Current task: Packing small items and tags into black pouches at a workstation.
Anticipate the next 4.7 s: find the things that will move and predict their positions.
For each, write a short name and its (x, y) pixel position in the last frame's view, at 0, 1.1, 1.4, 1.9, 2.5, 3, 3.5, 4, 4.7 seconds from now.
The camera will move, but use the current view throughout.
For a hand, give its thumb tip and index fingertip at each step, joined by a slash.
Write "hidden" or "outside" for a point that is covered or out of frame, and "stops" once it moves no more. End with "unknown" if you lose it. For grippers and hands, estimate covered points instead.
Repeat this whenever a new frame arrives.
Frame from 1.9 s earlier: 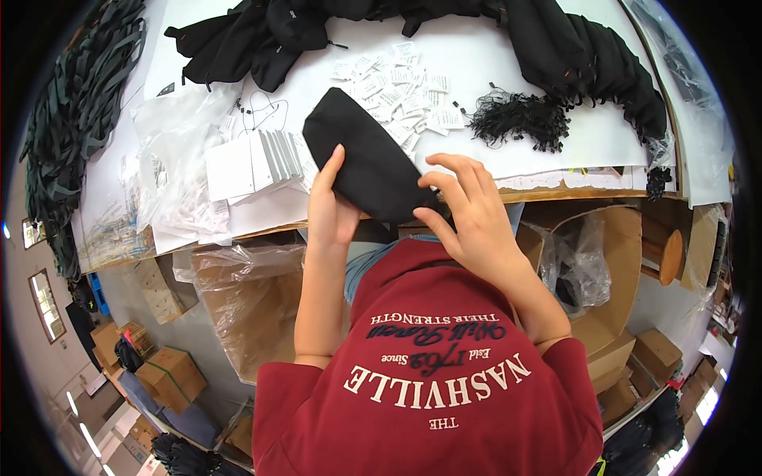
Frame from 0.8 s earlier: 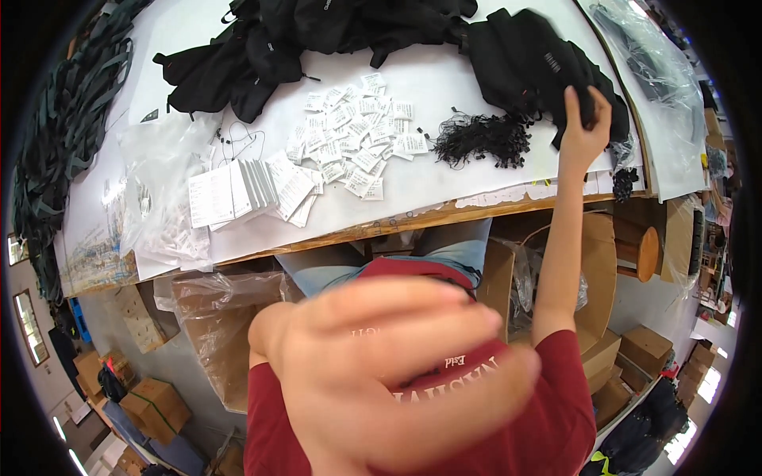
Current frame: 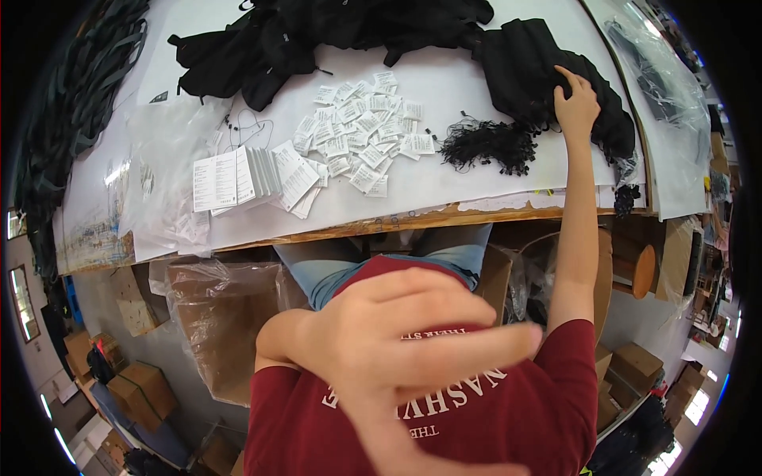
black zip pouch: (539, 64) (524, 60) stops
black tag string: hidden hidden (519, 112) (424, 186) (415, 186) (415, 186) (413, 193) (427, 195) (378, 205)
grey and white hang tag: (214, 182) (214, 182) (214, 182) (214, 182) (214, 182) (214, 182) (214, 182) (209, 183) (346, 216)
left hand: (482, 352)/(503, 468) outside outside outside outside outside (232, 186)/(180, 150) (234, 175)/(175, 160) (365, 213)/(354, 201)
right hand: (556, 84)/(552, 64) (471, 122)/(477, 120) (494, 97)/(498, 99) (444, 182)/(449, 180) (423, 200)/(429, 194) (422, 181)/(426, 185) (419, 206)/(422, 208) (436, 195)/(440, 197) (387, 210)/(396, 204)

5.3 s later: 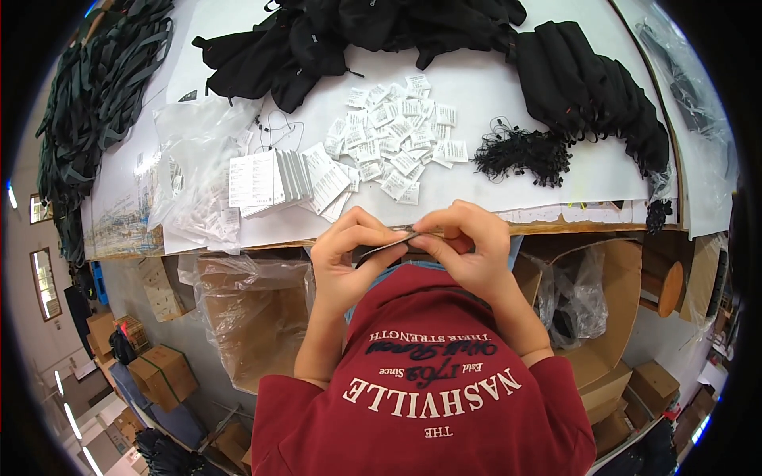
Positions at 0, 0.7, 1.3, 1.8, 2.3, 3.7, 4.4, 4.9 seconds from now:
black tag string: (412, 233) (406, 233) (443, 178) (436, 183) (438, 186) (451, 201) hidden hidden
grey and white hang tag: (381, 248) (402, 261) (432, 211) (434, 221) (437, 221) (440, 229) hidden hidden
black zip pouch: hidden hidden outside outside (372, 68) (385, 144) (376, 170) (379, 173)
black zip pouch: hidden hidden hidden hidden (328, 24) (329, 155) stops
left hand: (403, 253)/(399, 234) (395, 240)/(400, 237) (353, 18)/(322, 34) (331, 5)/(359, 15) (331, 58)/(347, 63) (448, 176)/(451, 165) (399, 244)/(395, 236) (397, 247)/(394, 241)
right hand: (416, 241)/(421, 224) (412, 248)/(417, 244) (446, 172)/(442, 183) (439, 185)/(440, 191) (442, 191)/(446, 194) (456, 202)/(447, 211) (419, 244)/(417, 238) (416, 251)/(417, 246)

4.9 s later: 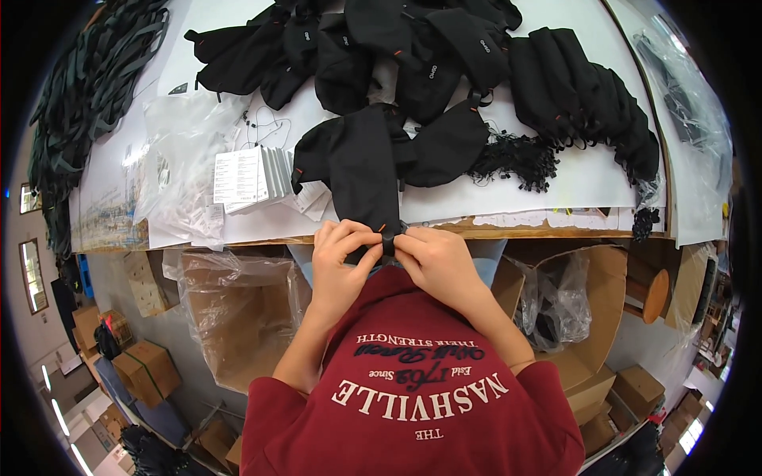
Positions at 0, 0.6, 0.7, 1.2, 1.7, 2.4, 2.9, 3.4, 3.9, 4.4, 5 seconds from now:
black tag string: hidden (392, 246) (395, 247) (401, 249) (399, 251) (431, 237) (454, 227) hidden hidden hidden hidden
grey and white hang tag: hidden (398, 239) (400, 238) (403, 236) (400, 235) (416, 228) (436, 230) (453, 229) (467, 228) (481, 227) (546, 200)
black zip pouch: (364, 173) (358, 176) (357, 177) (357, 178) (357, 179) (365, 162) (388, 185) (398, 216) (396, 212) (379, 217) (405, 298)
left hand: (379, 247)/(377, 241) (372, 247)/(374, 240) (382, 244)/(385, 238) (392, 253)/(391, 251) (389, 255)/(387, 255) (385, 207)/(401, 197) (353, 176)/(359, 172) (372, 226)/(382, 210) (370, 220)/(370, 210) (356, 226)/(345, 218) (390, 319)/(381, 306)
right hand: (399, 252)/(399, 247) (416, 246)/(412, 239) (418, 246)/(413, 239) (414, 245)/(413, 232) (410, 249)/(409, 237) (421, 242)/(422, 220) (464, 240)/(462, 221) (432, 218)/(432, 210) (439, 243)/(453, 183) (464, 235)/(465, 191) (550, 193)/(550, 188)

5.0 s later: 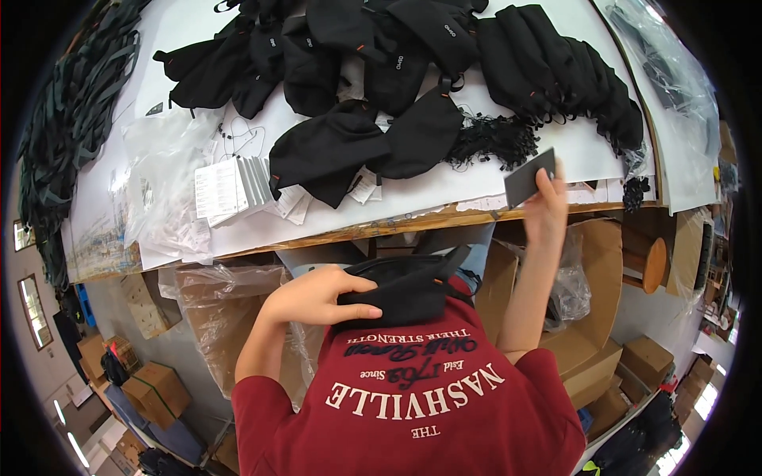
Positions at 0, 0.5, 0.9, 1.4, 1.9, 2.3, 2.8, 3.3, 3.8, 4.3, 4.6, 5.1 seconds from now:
grey and white hang tag: (529, 178) (473, 175) hidden hidden hidden hidden hidden hidden hidden hidden hidden hidden
black zip pouch: (393, 293) (397, 292) (400, 248) (387, 255) (387, 254) (379, 217) (353, 192) (392, 219) (384, 220) (335, 188) (360, 189) (390, 230)
left hand: (379, 315)/(370, 302) (388, 308)/(379, 294) (400, 275)/(396, 261) (370, 205)/(372, 189) (359, 194)/(358, 181) (361, 215)/(330, 176) (359, 204)/(362, 183) (397, 236)/(394, 206) (388, 227)/(392, 202) (317, 182)/(339, 171) (325, 195)/(346, 176) (341, 237)/(346, 209)
right hand: (532, 171)/(531, 166) (478, 170)/(463, 178) (412, 252)/(428, 241) (414, 276)/(422, 262) (416, 272)/(424, 260) (417, 244)/(421, 230) (434, 210)/(427, 194) (424, 194)/(416, 170) (414, 195)/(424, 190) (399, 233)/(403, 206) (397, 237)/(382, 200) (446, 236)/(441, 216)

